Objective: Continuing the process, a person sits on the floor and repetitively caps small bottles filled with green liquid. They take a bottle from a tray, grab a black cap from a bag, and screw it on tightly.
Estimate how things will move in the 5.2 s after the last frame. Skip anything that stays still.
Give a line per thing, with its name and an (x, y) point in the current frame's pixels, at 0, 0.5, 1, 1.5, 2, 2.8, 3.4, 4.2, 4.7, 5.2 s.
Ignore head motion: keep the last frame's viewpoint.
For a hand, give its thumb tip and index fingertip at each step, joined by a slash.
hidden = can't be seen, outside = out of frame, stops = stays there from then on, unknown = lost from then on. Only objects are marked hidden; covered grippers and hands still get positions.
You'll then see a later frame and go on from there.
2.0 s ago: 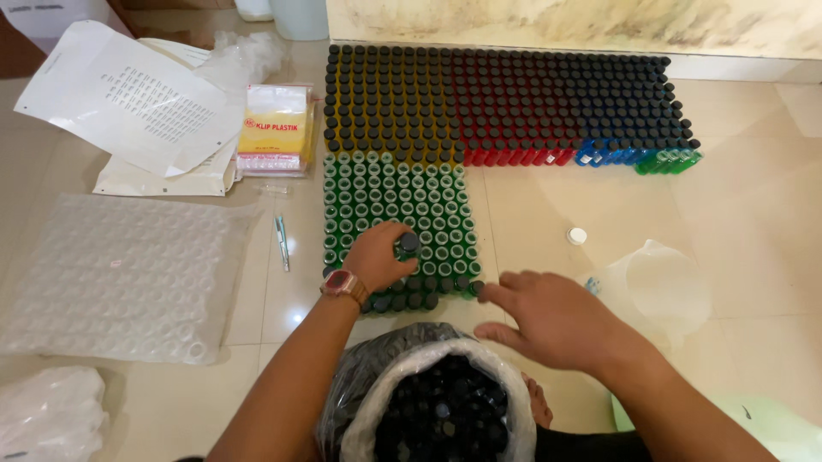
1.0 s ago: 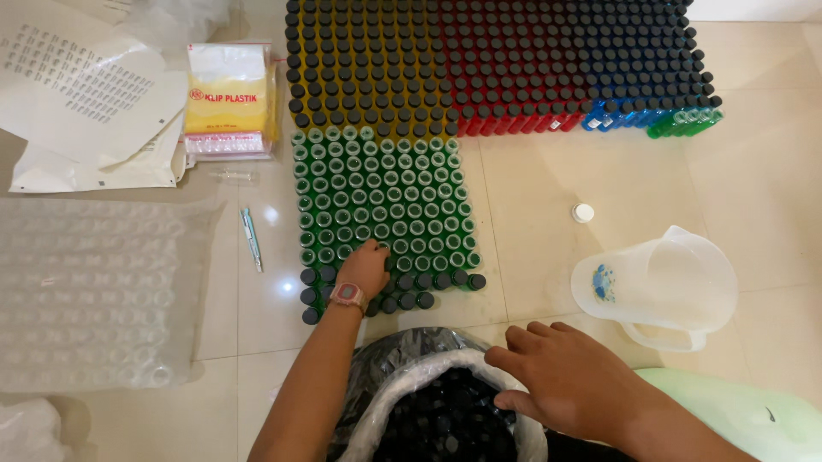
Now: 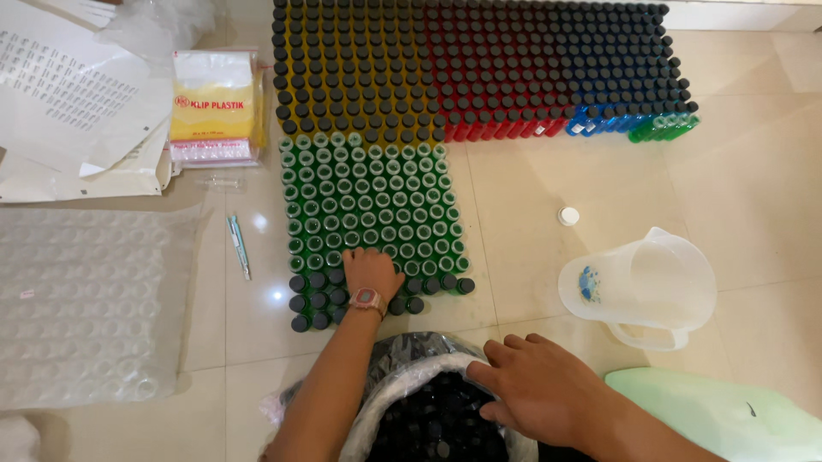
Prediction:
small bottle of green liquid: (398, 263) (406, 254) (423, 235) (427, 396) (403, 363) (446, 373) (452, 345) hidden hidden hidden
black bottle cap: hidden hidden hidden hidden hidden (458, 410) (462, 357) hidden hidden hidden
left hand: (405, 281)/(385, 286) (409, 268)/(391, 259) (441, 260)/(433, 221) (451, 451)/(458, 365) (453, 394)/(431, 332) (497, 387)/(489, 381) (486, 362)/(486, 343) (547, 454)/(482, 441) (469, 349)/(453, 363) (465, 325)/(452, 317)
right hand: (488, 419)/(481, 384) (478, 426)/(477, 393) (464, 415)/(453, 407) (461, 409)/(454, 407) (473, 413)/(456, 396) (472, 440)/(449, 414) (443, 385)/(483, 358) outside/(498, 424) (433, 351)/(484, 365) (436, 345)/(462, 341)

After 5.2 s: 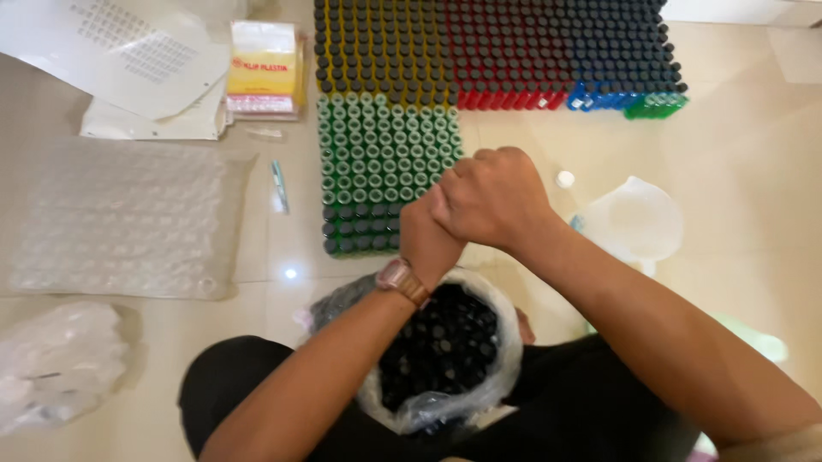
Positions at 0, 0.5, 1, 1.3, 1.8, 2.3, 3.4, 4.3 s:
small bottle of green liquid: hidden hidden hidden hidden (426, 172) (411, 200) hidden hidden
black bottle cap: hidden hidden hidden hidden (434, 163) (413, 197) hidden hidden
left hand: (470, 216)/(460, 210) (471, 218)/(455, 186) (477, 213)/(442, 171) (475, 199)/(466, 182) (441, 188)/(434, 166) (421, 212)/(420, 195) (412, 216)/(414, 216) (436, 217)/(423, 219)
right hand: (448, 200)/(466, 201) (444, 191)/(463, 199) (450, 184)/(468, 204) (442, 174)/(478, 193) (493, 270)/(512, 269) (470, 327)/(474, 309) (472, 350)/(471, 333) (468, 347)/(469, 330)

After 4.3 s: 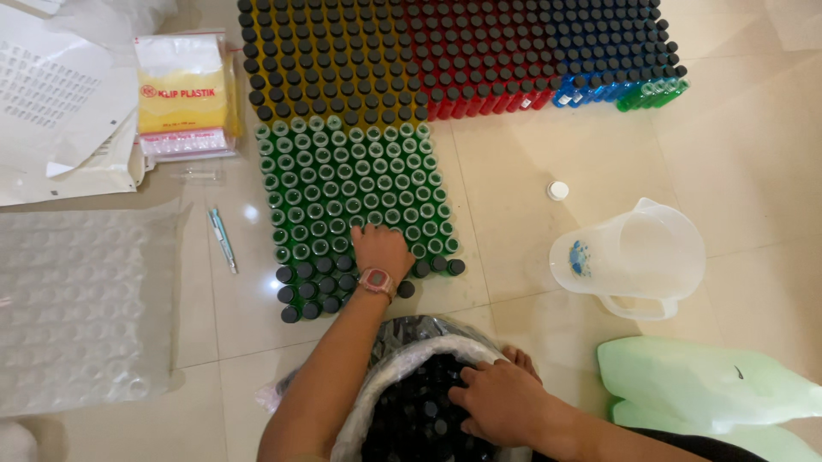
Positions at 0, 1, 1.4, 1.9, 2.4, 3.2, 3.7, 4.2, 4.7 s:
small bottle of green liquid: hidden (404, 397) (382, 429) (405, 403) (398, 392) (418, 448) outside outside outside
black bottle cap: hidden hidden hidden hidden (478, 320) outside outside outside hidden
left hand: (410, 259)/(395, 264) (440, 406)/(421, 341) (420, 448)/(408, 368) (433, 421)/(441, 333) (438, 389)/(433, 367) (455, 436)/(461, 415) outside outside outside
right hand: (465, 434)/(464, 407) (442, 400)/(425, 383) (435, 376)/(431, 371) (450, 385)/(447, 385) (479, 341)/(461, 324) outside outside outside outside/(486, 432)

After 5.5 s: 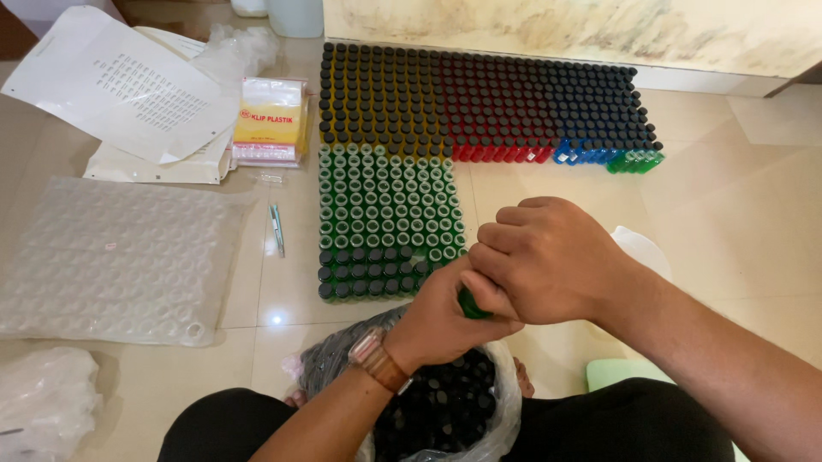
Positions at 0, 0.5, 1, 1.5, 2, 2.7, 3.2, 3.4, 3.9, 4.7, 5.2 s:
small bottle of green liquid: (471, 303) (470, 327) (468, 310) (461, 295) (453, 278) (425, 234) (423, 253) (424, 258) hidden hidden hidden
black bottle cap: hidden hidden hidden hidden hidden (430, 228) (425, 250) (426, 256) hidden hidden hidden
left hand: (508, 325)/(509, 303) (514, 365)/(492, 355) (508, 324)/(497, 329) (500, 299)/(481, 312) (485, 277)/(475, 272) (439, 245)/(436, 222) (426, 263)/(432, 246) (423, 266)/(433, 251) (421, 263)/(422, 264) (437, 264)/(423, 258) (445, 269)/(426, 274)
right hand: (463, 286)/(502, 282) (462, 310)/(495, 304) (462, 273)/(498, 285) (459, 258)/(488, 276) (454, 242)/(478, 258) (466, 339)/(468, 317) (447, 406)/(449, 392) (441, 403)/(445, 390) (448, 411)/(445, 398) (449, 417)/(448, 403) (450, 420)/(448, 405)

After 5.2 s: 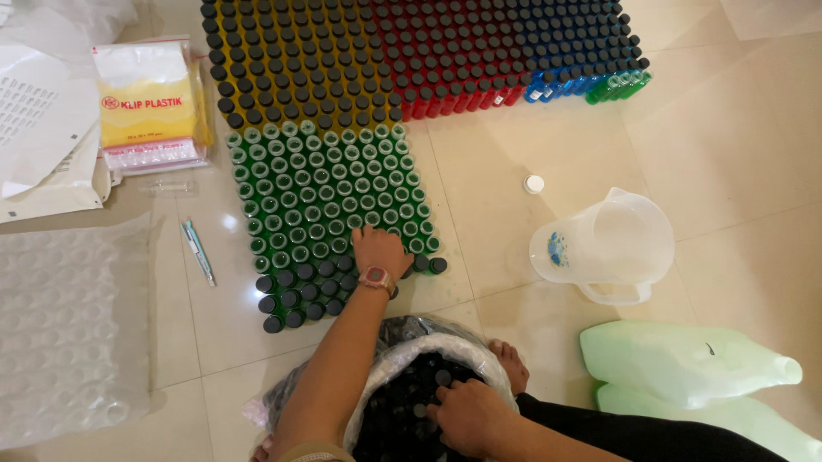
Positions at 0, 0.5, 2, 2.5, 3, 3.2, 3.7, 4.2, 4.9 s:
small bottle of green liquid: hidden hidden outside (370, 457) outside (393, 454) outside outside outside
left hand: (413, 261)/(392, 271) (412, 255)/(392, 267) outside/(398, 459) outside/(396, 414) outside outside outside outside outside
right hand: (443, 444)/(438, 423) (446, 438)/(442, 420) (431, 393)/(423, 388) (438, 410)/(423, 416) (438, 422)/(437, 409) outside outside outside outside

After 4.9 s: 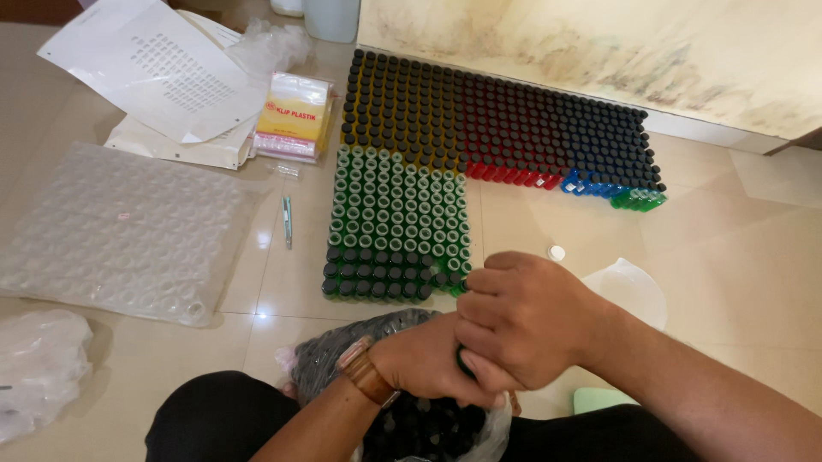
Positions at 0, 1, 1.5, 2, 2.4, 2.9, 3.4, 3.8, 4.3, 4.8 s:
small bottle of green liquid: (465, 362) hidden hidden (455, 279) (461, 255) (445, 260) (439, 269) stops
black bottle cap: hidden hidden hidden (464, 265) (477, 240) (451, 254) (440, 266) stops
left hand: (501, 401)/(490, 395) (513, 373)/(486, 370) (494, 328)/(479, 324) (482, 296)/(476, 272) (448, 306)/(438, 220) (421, 332)/(426, 261) (422, 341)/(426, 272) (423, 340)/(428, 272) (425, 343)/(431, 272) (420, 345)/(426, 276)
right hand: (463, 353)/(495, 345) (458, 325)/(491, 324) (454, 287)/(485, 297) (437, 281)/(456, 263) (473, 263)/(465, 242) (452, 268)/(447, 254) (445, 278)/(437, 264) (442, 279)/(438, 269) (447, 299)/(446, 304) (436, 306)/(434, 302)

